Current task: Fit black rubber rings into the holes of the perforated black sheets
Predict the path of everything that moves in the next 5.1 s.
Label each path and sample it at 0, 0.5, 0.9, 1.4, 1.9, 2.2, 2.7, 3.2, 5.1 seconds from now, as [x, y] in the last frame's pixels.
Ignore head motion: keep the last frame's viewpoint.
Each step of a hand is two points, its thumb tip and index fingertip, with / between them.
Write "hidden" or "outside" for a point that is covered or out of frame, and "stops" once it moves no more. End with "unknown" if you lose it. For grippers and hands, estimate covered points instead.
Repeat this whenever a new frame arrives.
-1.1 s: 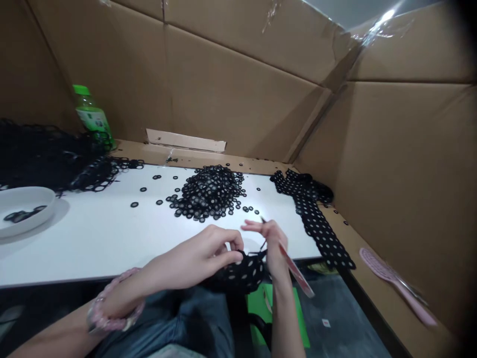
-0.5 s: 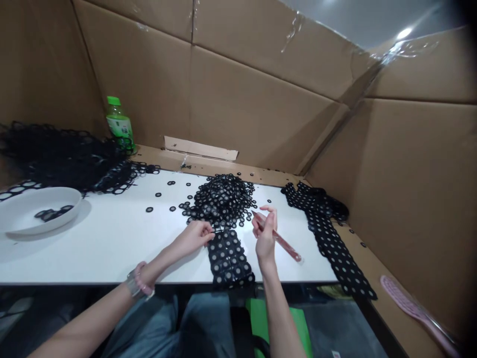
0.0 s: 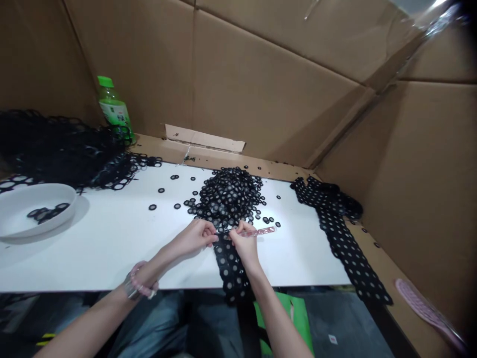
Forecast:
pink metal tweezers: [255, 233] [249, 233] [241, 237] [262, 228] [255, 233] [254, 232] [265, 234] [278, 239] [269, 238]
left hand: [219, 238]/[216, 240] [219, 238]/[217, 240] [220, 239]/[217, 240] [229, 237]/[221, 242] [224, 238]/[219, 244] [223, 238]/[219, 244] [227, 236]/[219, 246] [231, 238]/[228, 241] [237, 233]/[230, 241]
right hand: [231, 230]/[240, 237] [228, 231]/[235, 238] [225, 234]/[233, 243] [246, 216]/[253, 229] [235, 231]/[243, 237] [234, 231]/[242, 237] [245, 223]/[254, 234] [278, 220]/[266, 223] [253, 222]/[254, 236]

